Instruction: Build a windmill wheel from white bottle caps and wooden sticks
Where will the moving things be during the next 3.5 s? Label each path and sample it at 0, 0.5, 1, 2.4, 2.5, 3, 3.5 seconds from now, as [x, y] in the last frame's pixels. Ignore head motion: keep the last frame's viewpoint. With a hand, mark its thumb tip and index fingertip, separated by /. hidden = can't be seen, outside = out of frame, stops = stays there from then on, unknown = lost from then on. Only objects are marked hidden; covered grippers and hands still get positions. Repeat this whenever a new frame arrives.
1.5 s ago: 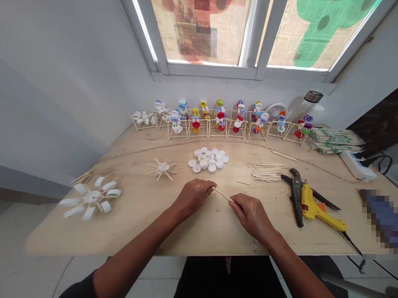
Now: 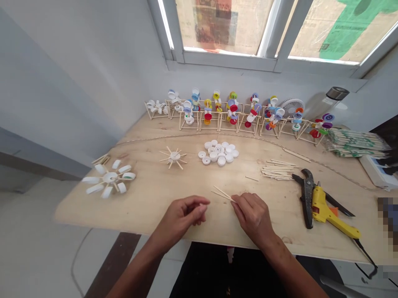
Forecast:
left hand: [209, 211]/[212, 212] [219, 193]/[218, 196] [223, 192]/[221, 192] [223, 187]/[226, 189] [222, 187]/[225, 190] [220, 186]/[221, 190] [221, 187]/[220, 192]

